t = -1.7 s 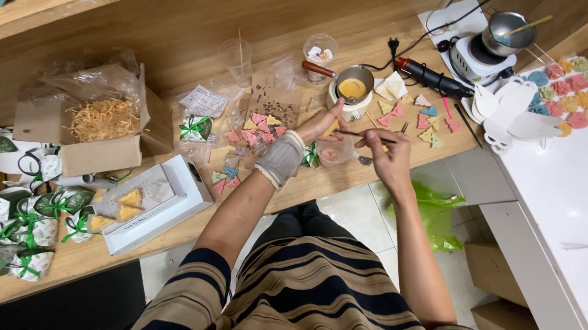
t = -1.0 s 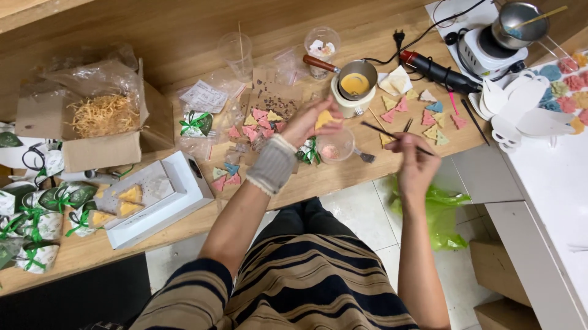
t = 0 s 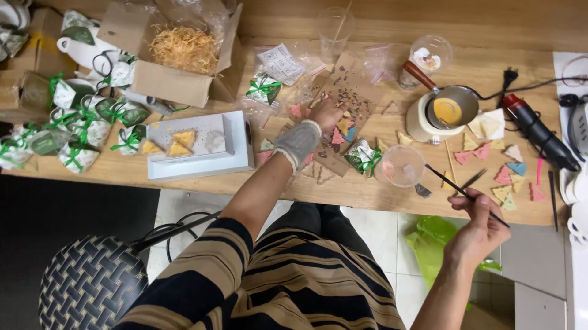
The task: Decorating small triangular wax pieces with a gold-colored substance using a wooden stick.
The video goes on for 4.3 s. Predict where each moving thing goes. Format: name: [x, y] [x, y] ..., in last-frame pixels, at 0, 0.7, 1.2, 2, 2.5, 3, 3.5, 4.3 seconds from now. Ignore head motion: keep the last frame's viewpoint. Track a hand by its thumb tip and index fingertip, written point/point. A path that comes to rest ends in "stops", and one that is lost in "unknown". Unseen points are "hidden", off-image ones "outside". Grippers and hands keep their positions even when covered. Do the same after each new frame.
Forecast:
yellow triangular wax piece: [345, 125] [358, 123] stops
yellow triangular wax piece: [184, 138] [175, 140] [223, 106] [431, 161] [455, 156] [455, 162] [453, 163] [459, 162]
thin black brush: [467, 195] [393, 172] [471, 169] [489, 163] stops
wooden stick: [451, 163] [451, 163] [451, 163] [461, 164] [525, 191] [493, 189] [489, 185] [480, 199]
left hand: [350, 101]/[342, 106] [191, 144]/[168, 127] [239, 118]/[218, 94] [395, 180]/[402, 152] [419, 161]/[434, 147] [425, 161]/[437, 144] stops
right hand: [484, 198]/[470, 192] [411, 167]/[400, 169] [464, 193]/[469, 183] [464, 173]/[476, 177] [514, 193]/[509, 188] [462, 161]/[463, 157] [461, 161]/[455, 158] [454, 165]/[455, 162]

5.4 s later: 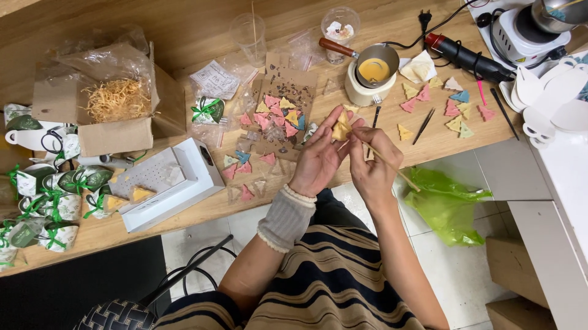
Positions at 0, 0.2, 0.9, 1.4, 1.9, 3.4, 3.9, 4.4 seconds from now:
wooden stick: [384, 160] [376, 170] [375, 170] [372, 172] [381, 168] [384, 148] [397, 144] [392, 147]
right hand: [354, 134]/[356, 133] [349, 141]/[352, 139] [348, 142]/[350, 141] [345, 145]/[348, 144] [344, 143]/[346, 144] [356, 143]/[359, 145] [365, 137]/[366, 140] [363, 137]/[362, 141]

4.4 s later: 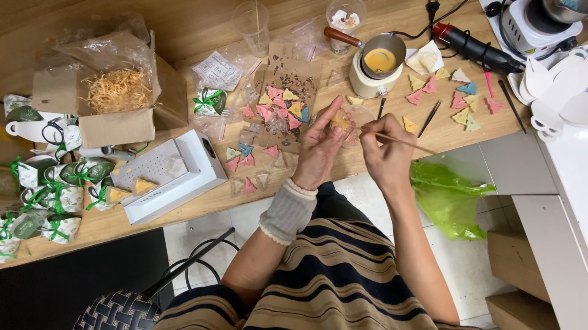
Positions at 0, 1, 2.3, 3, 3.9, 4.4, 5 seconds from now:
yellow triangular wax piece: [340, 120] [337, 118] [338, 118] [337, 119] [336, 121] [345, 102] [358, 126]
wooden stick: [398, 141] [399, 149] [394, 149] [390, 152] [392, 151] [449, 135] [403, 104]
left hand: [341, 128]/[340, 99] [337, 123]/[334, 94] [338, 123]/[335, 93] [335, 124]/[332, 93] [336, 126]/[335, 97] [351, 116]/[344, 89] [362, 132]/[359, 108]
right hand: [368, 131]/[367, 135] [366, 129]/[367, 131] [363, 126]/[364, 128] [359, 127]/[361, 129] [363, 131]/[367, 136] [421, 122]/[416, 121] [389, 142]/[405, 153]

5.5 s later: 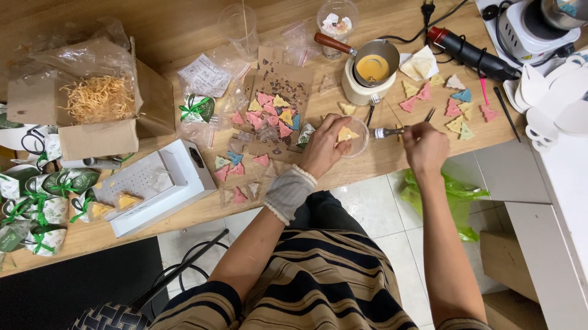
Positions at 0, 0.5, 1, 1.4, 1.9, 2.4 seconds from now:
small metal spatula: [391, 132] [413, 122] [370, 125] [373, 125] [398, 140] [389, 129]
left hand: [348, 144]/[350, 119] [350, 144]/[349, 115] [350, 144]/[347, 111] [351, 145]/[350, 111] [332, 117]/[347, 125] [347, 134]/[357, 135]
right hand: [407, 131]/[411, 133] [438, 127]/[436, 128] [397, 124]/[394, 127] [401, 127]/[399, 130] [411, 152]/[406, 151] [356, 134]/[351, 129]

